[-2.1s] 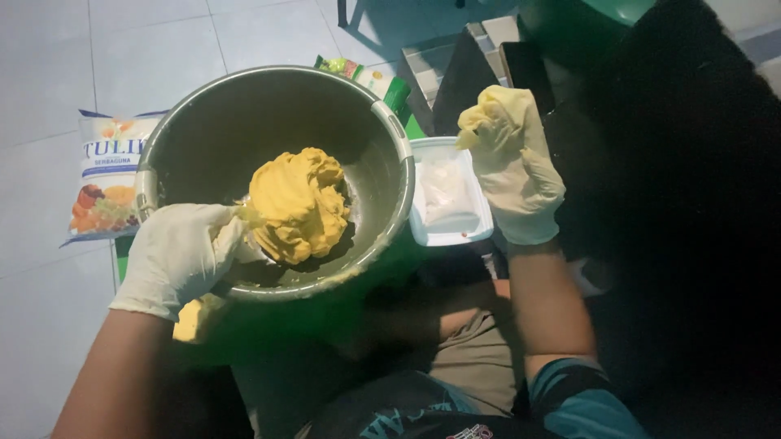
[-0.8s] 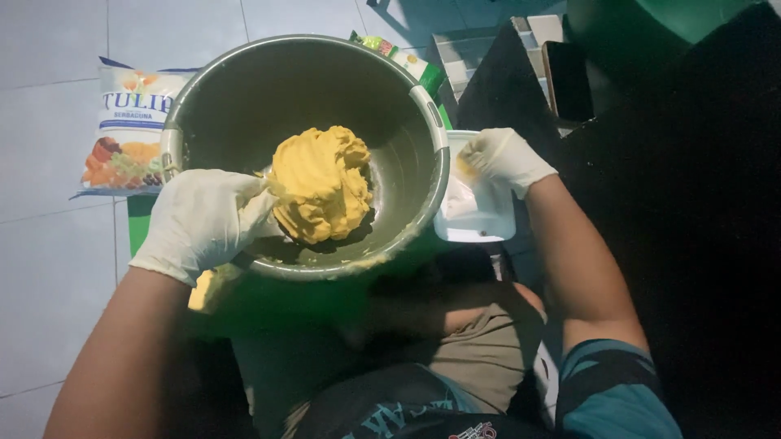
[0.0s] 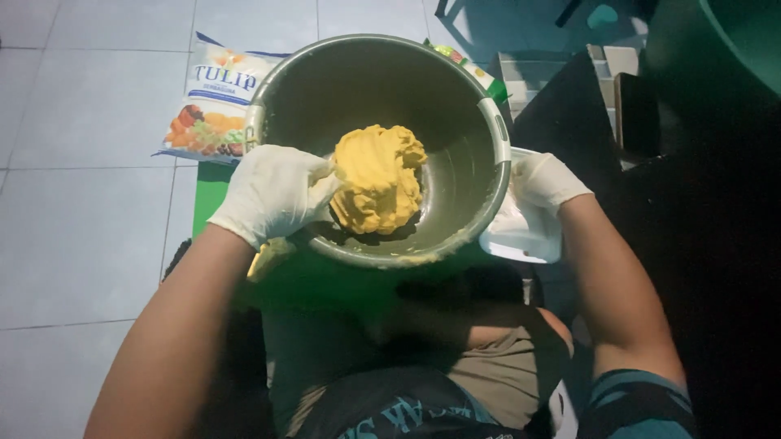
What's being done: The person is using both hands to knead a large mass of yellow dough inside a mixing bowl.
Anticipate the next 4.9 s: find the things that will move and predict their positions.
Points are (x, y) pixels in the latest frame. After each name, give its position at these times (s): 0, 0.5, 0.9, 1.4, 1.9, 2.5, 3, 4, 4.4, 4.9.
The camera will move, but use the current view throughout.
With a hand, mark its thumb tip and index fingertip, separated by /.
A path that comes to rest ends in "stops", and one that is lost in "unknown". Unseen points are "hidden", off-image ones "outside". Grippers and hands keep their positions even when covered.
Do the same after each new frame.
yellow dough: (376, 178) (376, 178) (376, 178) (375, 178) (376, 177) (373, 194) (361, 175) (378, 169) (368, 174) (378, 189)
left hand: (335, 178)/(315, 189) (339, 177)/(319, 185) (332, 176)/(316, 187) (330, 174)/(316, 186) (326, 171)/(307, 185) (324, 171)/(308, 187) (319, 168)/(310, 183) (326, 168)/(311, 182) stops
right hand: (512, 184)/(513, 186) (516, 124)/(506, 111) (379, 147)/(373, 145) (394, 154)/(390, 166) (379, 107)/(379, 114) (320, 158)/(325, 164) (354, 211)/(349, 202) (308, 197)/(322, 198) (358, 215)/(369, 209) (338, 144)/(335, 142)

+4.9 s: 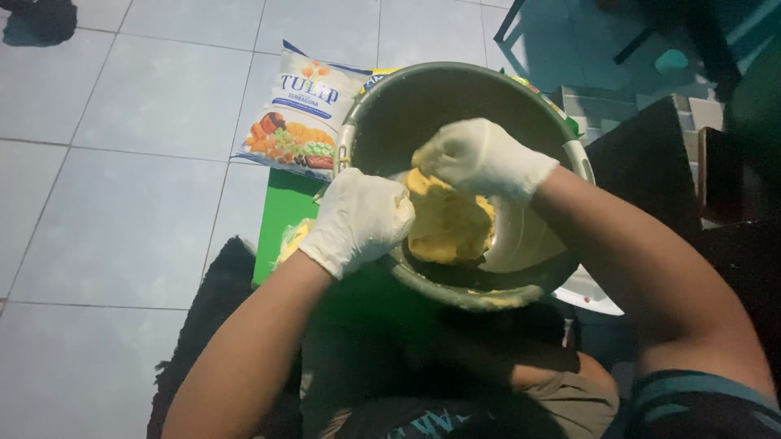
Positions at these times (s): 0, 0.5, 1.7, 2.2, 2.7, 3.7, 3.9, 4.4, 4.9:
left hand: (414, 202)/(395, 213) (411, 205)/(393, 206) (415, 194)/(407, 204) (322, 240)/(302, 194) (340, 296)/(325, 248) (335, 285)/(322, 269) (348, 288)/(329, 265) (334, 299)/(329, 274) (501, 256)/(516, 230)
right hand: (424, 172)/(419, 169) (385, 212)/(392, 200) (508, 208)/(499, 190) (512, 212)/(508, 194) (516, 222)/(509, 204) (516, 230)/(512, 204) (515, 233)/(512, 205) (509, 223)/(509, 199) (558, 185)/(554, 174)

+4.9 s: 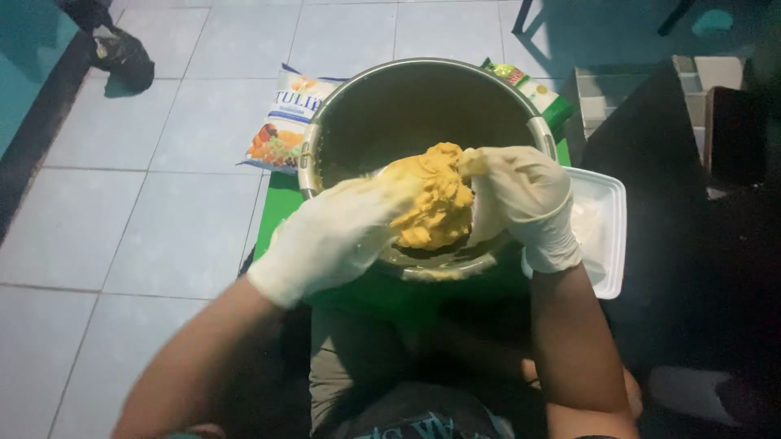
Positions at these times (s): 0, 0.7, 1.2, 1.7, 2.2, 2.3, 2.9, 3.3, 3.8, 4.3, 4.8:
yellow dough: (430, 198) (428, 199) (429, 199) (422, 210) (425, 213) (424, 206) (427, 203) (421, 213) stops
left hand: (405, 229)/(409, 202) (446, 198)/(467, 184) (456, 154)/(444, 139) (482, 151)/(454, 163) (465, 205)/(456, 200) (454, 229)/(444, 217) (452, 126)/(454, 123) (444, 153)/(417, 176) (469, 165)/(457, 182) (467, 195)/(449, 197) (393, 144)/(373, 164)
right hand: (483, 163)/(481, 153) (490, 162)/(488, 153) (494, 160)/(483, 155) (487, 164)/(479, 159) (486, 152)/(482, 161) (489, 150)/(482, 160) (488, 148)/(485, 161) (492, 150)/(486, 167) (494, 147)/(493, 162) (488, 147)/(489, 154) (486, 153)/(480, 158)

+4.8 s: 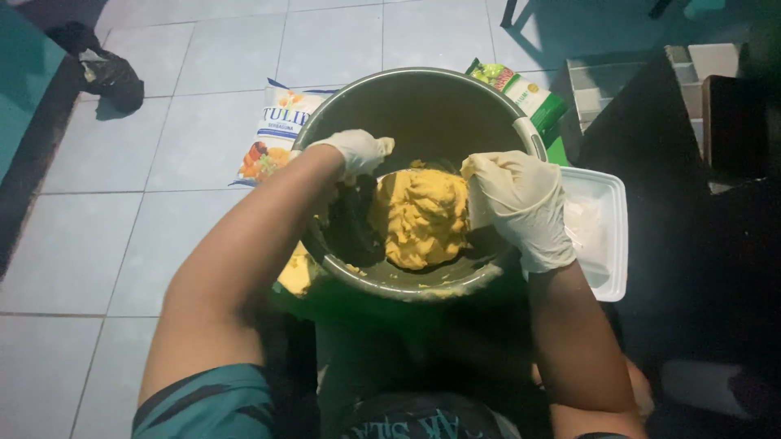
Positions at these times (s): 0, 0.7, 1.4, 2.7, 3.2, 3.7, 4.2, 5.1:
yellow dough: (420, 217) (423, 217) (414, 217) (421, 219) (396, 221) (368, 209) (403, 216) (419, 198)
left hand: (387, 151)/(368, 171) (455, 158)/(432, 179) (398, 135)/(376, 158) (441, 215)/(421, 210) (365, 175)/(346, 171) (360, 264)/(337, 277) stops
right hand: (481, 158)/(475, 163) (481, 155)/(484, 161) (485, 158)/(484, 160) (485, 162)/(491, 158) (461, 167)/(464, 157) (373, 235)/(360, 210) (374, 197)/(381, 188) (397, 230)/(402, 219)

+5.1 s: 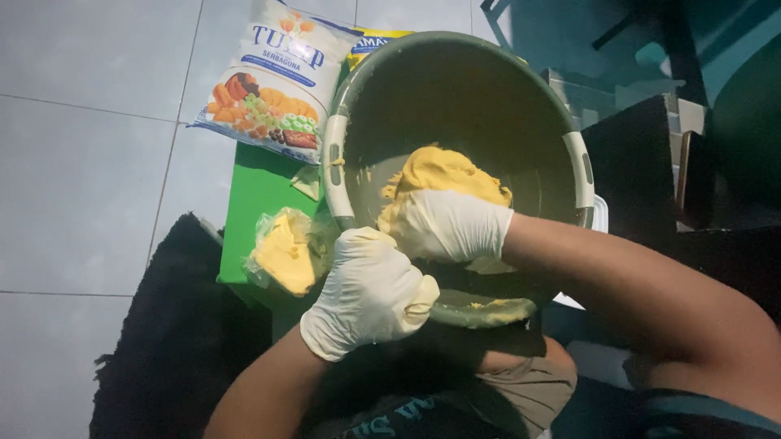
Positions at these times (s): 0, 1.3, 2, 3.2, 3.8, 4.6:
yellow dough: (444, 195) (450, 192) (439, 180) (454, 186) (433, 178) (431, 195)
left hand: (437, 291)/(405, 295) (438, 280)/(408, 289) (429, 289)/(406, 286) (435, 297)/(399, 284) (453, 303)/(411, 291) (447, 302)/(406, 292)
right hand: (411, 225)/(417, 213) (430, 245)/(430, 241) (409, 224)/(429, 208) (517, 157)/(509, 128) (437, 163)/(463, 163) (437, 203)/(432, 177)

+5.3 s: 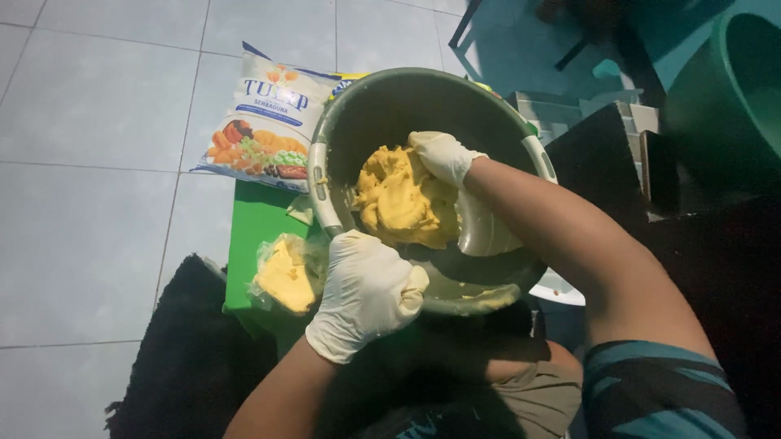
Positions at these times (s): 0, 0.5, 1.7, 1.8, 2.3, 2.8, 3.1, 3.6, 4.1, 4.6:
yellow dough: (405, 196) (402, 198) (404, 210) (406, 215) (410, 209) (410, 213) (411, 218) (420, 205) (425, 210) (448, 215)
large gray-green mixing bowl: (432, 191) (436, 189) (436, 191) (436, 191) (437, 191) (435, 192) (438, 190) (439, 190) (450, 189) (455, 191)
left hand: (429, 283)/(400, 289) (434, 289)/(403, 286) (434, 296)/(403, 287) (434, 295)/(403, 288) (431, 293)/(400, 288) (426, 290)/(395, 288) (425, 289)/(394, 289) (428, 293)/(400, 277) (415, 263)/(397, 284) (418, 278)/(398, 279)
right hand: (412, 144)/(410, 151) (388, 222)/(395, 207) (351, 184)/(349, 181) (357, 195)/(353, 200) (420, 237)/(396, 212) (384, 158)/(393, 163) (348, 198)/(360, 192) (373, 253)/(400, 251) (441, 224)/(427, 202) (497, 212)/(501, 189)

